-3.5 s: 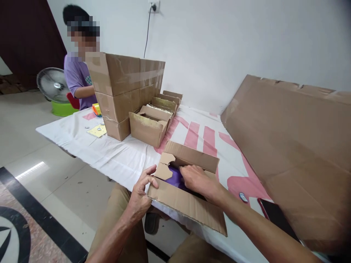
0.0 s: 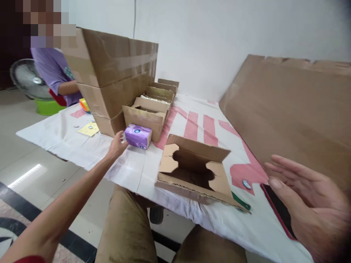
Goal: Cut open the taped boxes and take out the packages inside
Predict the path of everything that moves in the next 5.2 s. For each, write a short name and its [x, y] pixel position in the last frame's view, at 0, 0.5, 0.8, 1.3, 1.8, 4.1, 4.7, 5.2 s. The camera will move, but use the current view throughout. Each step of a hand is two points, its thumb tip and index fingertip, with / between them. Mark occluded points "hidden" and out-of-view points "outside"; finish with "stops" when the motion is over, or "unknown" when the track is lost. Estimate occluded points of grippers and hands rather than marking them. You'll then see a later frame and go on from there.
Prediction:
small taped cardboard box: [193, 174] [192, 171] [194, 170] [128, 144] [129, 144] [138, 136] [137, 136] [139, 134]
left hand: [129, 145]/[127, 134] [173, 184]/[165, 156] [168, 174]/[161, 153] [107, 147]/[108, 140] [113, 153]/[102, 145] [142, 154]/[122, 140] [147, 165]/[135, 152] [154, 153]/[131, 144]
right hand: [278, 182]/[282, 163] [244, 198]/[228, 176] [241, 207]/[227, 177] [148, 166]/[153, 144] [154, 171]/[155, 155] [162, 173]/[160, 163] stops

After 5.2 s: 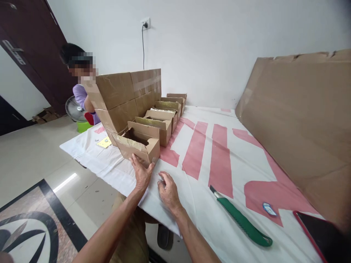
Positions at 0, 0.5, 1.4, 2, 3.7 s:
small taped cardboard box: hidden hidden [68, 132] [68, 132] [90, 168]
right hand: [160, 183]/[156, 174] [160, 183]/[157, 173] [238, 217]/[232, 205] [212, 215]/[211, 208] [110, 191]/[118, 170]

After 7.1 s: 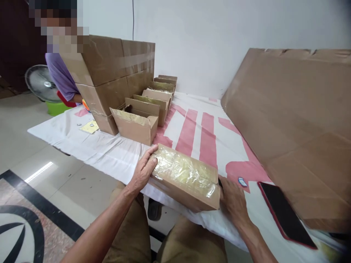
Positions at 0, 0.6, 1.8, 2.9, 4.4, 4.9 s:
green utility knife: [221, 183] [217, 170] [178, 160] [240, 189] [237, 202] [237, 202]
small taped cardboard box: [184, 178] [180, 177] [173, 177] [177, 178] [182, 186] [183, 185]
left hand: [156, 157]/[157, 147] [156, 163]/[160, 149] [154, 165]/[162, 150] [151, 162]/[157, 151] [150, 178]/[145, 179] [147, 179]/[146, 180]
right hand: [219, 184]/[215, 176] [216, 174]/[212, 176] [179, 162]/[180, 163] [247, 189]/[251, 203] [202, 165]/[200, 166] [199, 152]/[195, 153]

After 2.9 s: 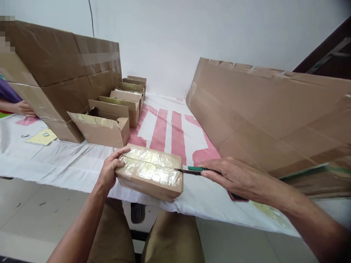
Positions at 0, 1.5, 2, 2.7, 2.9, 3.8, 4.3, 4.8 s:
small taped cardboard box: [149, 173] [153, 179] [155, 178] [157, 173] [162, 172] [159, 141] stops
red and clear snack bag: hidden [154, 170] [154, 170] [151, 160] [157, 159] [141, 185] [124, 211] [143, 224]
left hand: [123, 163]/[130, 151] [122, 179]/[118, 182] [119, 181]/[119, 182] [123, 181]/[125, 177] [127, 177]/[129, 174] [136, 166]/[126, 149] [64, 195]/[110, 181] [59, 255]/[118, 170]
right hand: [201, 169]/[205, 179] [170, 157]/[169, 158] [169, 146]/[166, 148] [163, 156]/[161, 161] [172, 154]/[168, 160] unknown

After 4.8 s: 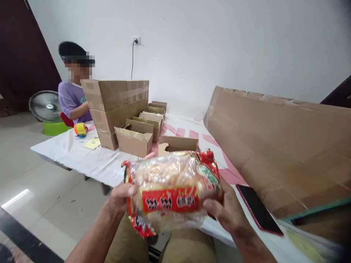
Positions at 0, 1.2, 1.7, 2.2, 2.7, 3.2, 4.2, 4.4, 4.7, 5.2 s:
small taped cardboard box: [179, 148] [179, 148] [179, 148] [179, 148] [179, 148] [184, 156] [130, 161] [115, 158] [109, 158] [116, 158]
red and clear snack bag: [171, 191] [121, 173] [128, 148] [129, 149] [131, 144] stops
left hand: [136, 188]/[153, 163] [105, 174]/[108, 162] [117, 148]/[116, 142] [121, 155]/[117, 146] [146, 177]/[145, 160] [166, 159]/[157, 150] [105, 171]/[104, 164] [91, 164]/[91, 160] [86, 157]/[83, 153] [97, 161]/[88, 153]
right hand: [202, 201]/[192, 169] [134, 183]/[134, 171] [137, 156]/[141, 154] [138, 160]/[141, 156] [190, 194]/[185, 185] [201, 160]/[200, 158] [152, 177]/[150, 167] [132, 173]/[131, 163] [121, 180]/[127, 161] [131, 183]/[143, 161]

